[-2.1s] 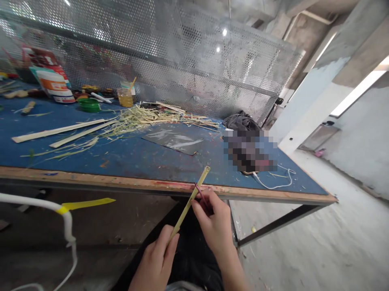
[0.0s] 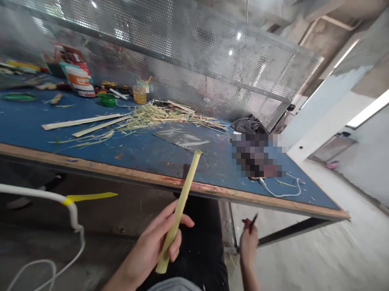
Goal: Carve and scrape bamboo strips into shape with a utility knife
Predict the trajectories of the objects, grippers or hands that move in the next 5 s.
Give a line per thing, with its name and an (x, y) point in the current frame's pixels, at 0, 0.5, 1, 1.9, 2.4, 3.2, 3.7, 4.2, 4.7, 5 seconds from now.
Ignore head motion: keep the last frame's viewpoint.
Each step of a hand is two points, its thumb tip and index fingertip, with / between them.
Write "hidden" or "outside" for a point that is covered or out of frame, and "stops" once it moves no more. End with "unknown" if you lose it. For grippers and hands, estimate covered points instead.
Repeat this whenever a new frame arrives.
flat green-and-pale bamboo strip: (180, 210) (190, 204) (191, 196) (180, 198) (183, 197) (184, 199) (183, 199) (183, 198) (183, 202) (184, 202)
pink-and-black utility knife: (252, 224) (226, 228) (209, 227) (199, 195) (192, 204) (194, 203) (195, 199) (166, 243) (190, 207) (191, 210)
left hand: (178, 215)/(185, 201) (192, 209)/(194, 200) (197, 141)/(198, 141) (217, 164)/(214, 165) stops
right hand: (238, 215)/(232, 217) (213, 231)/(213, 234) (193, 231)/(193, 233) (203, 203)/(194, 187) (198, 210)/(189, 196) (202, 214)/(190, 198) (197, 218)/(185, 203) (185, 240)/(164, 226) (196, 219)/(184, 203) (196, 223)/(184, 206)

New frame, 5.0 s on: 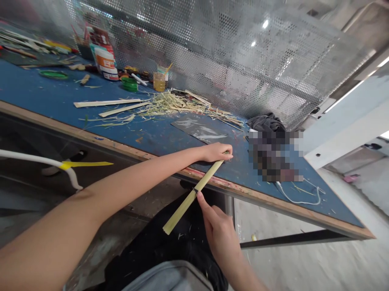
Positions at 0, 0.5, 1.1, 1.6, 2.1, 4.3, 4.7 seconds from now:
flat green-and-pale bamboo strip: (196, 191) (198, 188) (209, 157) (206, 168) (206, 168) (209, 144) (209, 147)
pink-and-black utility knife: (203, 199) (207, 195) (223, 153) (217, 152) stops
left hand: (232, 158)/(227, 159) (232, 153)/(228, 154) (223, 126)/(219, 126) (228, 141)/(232, 136) (228, 138)/(233, 136) unknown
right hand: (207, 213)/(197, 194) (211, 209)/(202, 191) (222, 154)/(223, 156) (221, 155)/(212, 150) (224, 158)/(213, 151) (222, 154)/(216, 153) (228, 159)/(216, 150)

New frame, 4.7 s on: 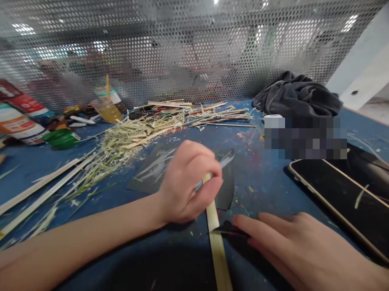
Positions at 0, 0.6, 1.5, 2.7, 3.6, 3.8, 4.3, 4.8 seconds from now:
flat green-and-pale bamboo strip: (214, 226) (220, 239) (197, 236) (204, 220) (199, 221) (198, 219) (193, 205) (190, 208)
pink-and-black utility knife: (237, 233) (244, 239) (236, 256) (215, 208) (209, 221) (217, 262) outside outside
left hand: (218, 176)/(220, 171) (230, 187)/(244, 172) (202, 166)/(214, 162) (194, 143)/(196, 138) (192, 139)/(195, 138) (191, 139)/(194, 137) (186, 133)/(190, 131) (188, 134)/(189, 131)
right hand: (267, 241)/(233, 226) (270, 255)/(235, 243) (262, 262)/(233, 246) (244, 219)/(207, 210) (232, 232)/(201, 222) (227, 287)/(202, 264) unknown

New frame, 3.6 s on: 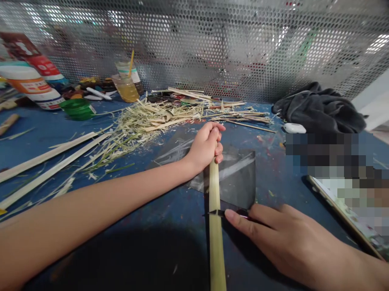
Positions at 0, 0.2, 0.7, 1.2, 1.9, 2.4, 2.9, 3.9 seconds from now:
flat green-and-pale bamboo strip: (215, 212) (214, 210) (209, 196) (207, 199) (206, 195) (205, 195) (208, 196) (235, 187)
pink-and-black utility knife: (234, 213) (240, 253) (294, 289) outside outside outside (364, 208) (259, 198)
smartphone in a pale case: (356, 210) (356, 210) (356, 210) (356, 210) (360, 213) (330, 184) (316, 173) (315, 176)
left hand: (219, 131)/(224, 131) (218, 131)/(223, 129) (213, 124)/(219, 122) (216, 125)/(220, 122) (218, 124)/(221, 123) (218, 125)/(221, 124) (219, 122)/(222, 124) (248, 133)/(249, 127)
right hand: (259, 227)/(226, 213) (251, 278)/(225, 252) unknown

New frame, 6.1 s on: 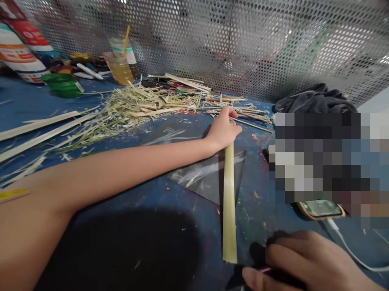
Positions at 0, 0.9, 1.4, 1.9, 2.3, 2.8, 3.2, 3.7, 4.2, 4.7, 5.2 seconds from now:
flat green-and-pale bamboo strip: (229, 190) (233, 176) (234, 179) (237, 182) (235, 181) (238, 183) (236, 182) (242, 195) (238, 183) (189, 188) (183, 196)
pink-and-black utility knife: (263, 272) (271, 269) (260, 231) (260, 206) (265, 242) (258, 198) (276, 270) (261, 194) (321, 269) (316, 202) (302, 177)
left hand: (236, 132)/(238, 120) (242, 115)/(234, 110) (241, 119)/(235, 113) (242, 120)/(235, 112) (241, 109)/(233, 110) (240, 105)/(235, 113) (232, 103)/(231, 111) (243, 127)/(244, 120) (240, 115)/(239, 116) (226, 121)/(232, 117) (181, 197)/(158, 209)
right hand: (261, 272)/(252, 260) (262, 266)/(249, 264) (259, 238)/(253, 232) (260, 211)/(256, 213) (260, 252)/(267, 254) (258, 204)/(247, 199) (268, 266)/(283, 262) (261, 201)/(246, 193) (294, 287)/outside (312, 204)/(309, 195) (297, 190)/(290, 173)

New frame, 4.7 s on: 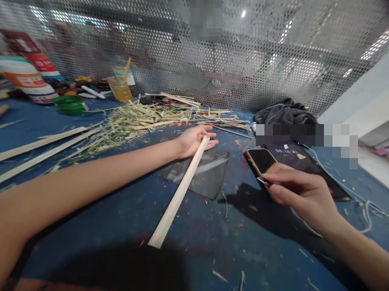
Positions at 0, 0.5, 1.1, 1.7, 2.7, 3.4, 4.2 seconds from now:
flat green-and-pale bamboo strip: (183, 188) (177, 189) (214, 166) (221, 143) (218, 142) (220, 148) (217, 166)
pink-and-black utility knife: (269, 184) (266, 170) (259, 173) (223, 173) (258, 151) (206, 183) (266, 140)
left hand: (211, 131)/(215, 128) (175, 189)/(157, 201) (192, 180)/(184, 189) (199, 174)/(194, 186) (194, 177)/(192, 191) (199, 180)/(198, 191) (199, 192)/(185, 209)
right hand: (268, 186)/(262, 179) (262, 180)/(259, 168) (263, 183)/(252, 167) (235, 193)/(216, 169) (259, 166)/(251, 176) (240, 204)/(213, 187) (271, 155)/(260, 142)

